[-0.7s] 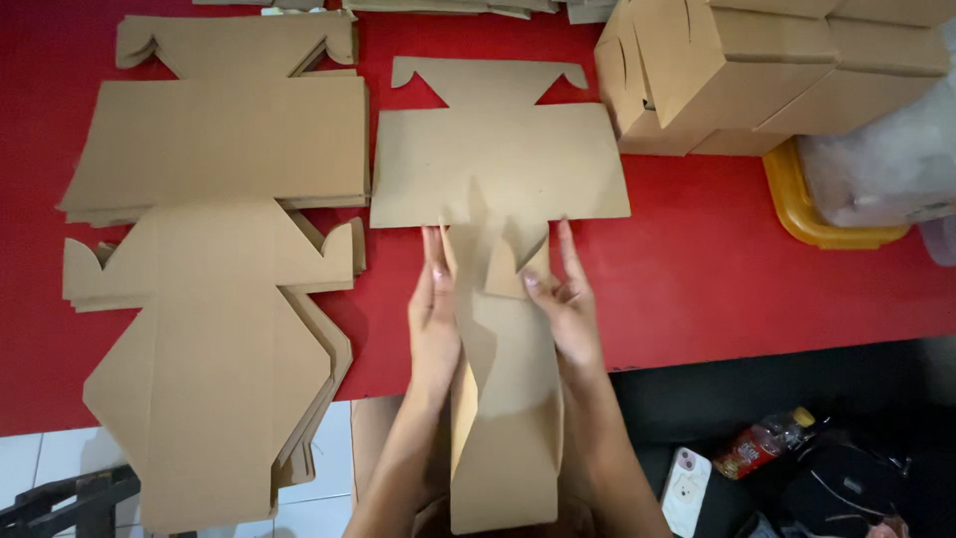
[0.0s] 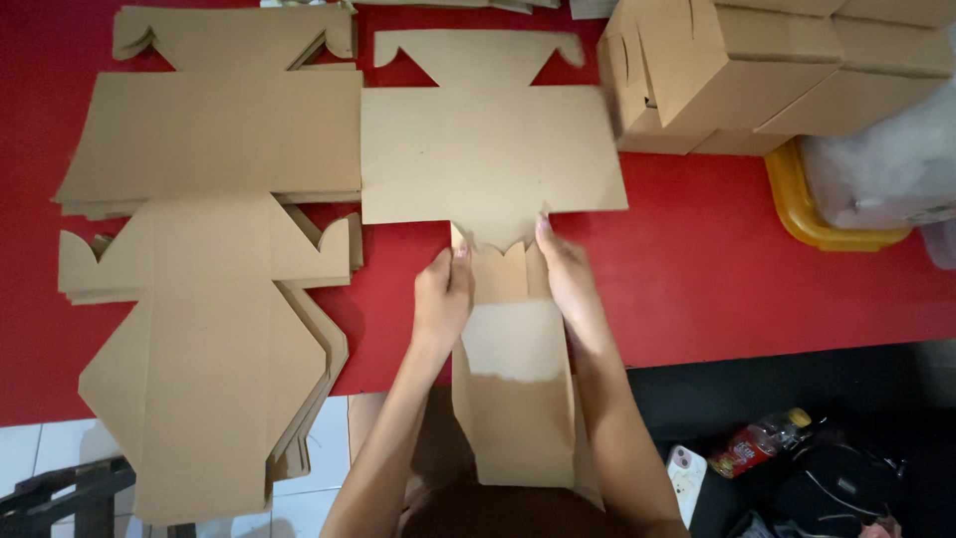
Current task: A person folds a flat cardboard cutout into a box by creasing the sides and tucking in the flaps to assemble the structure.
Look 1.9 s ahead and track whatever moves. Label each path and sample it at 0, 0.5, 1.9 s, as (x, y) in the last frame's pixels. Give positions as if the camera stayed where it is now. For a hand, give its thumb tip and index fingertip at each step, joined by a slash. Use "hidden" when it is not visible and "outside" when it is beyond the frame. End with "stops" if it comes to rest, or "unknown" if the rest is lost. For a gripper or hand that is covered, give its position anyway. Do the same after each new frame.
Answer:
brown cardboard box cutout: (500, 247) (500, 254) (491, 268)
left hand: (461, 259)/(466, 278) (464, 230)/(463, 280) (517, 272)/(473, 199)
right hand: (538, 219)/(533, 231) (542, 207)/(551, 202) (519, 231)/(519, 168)

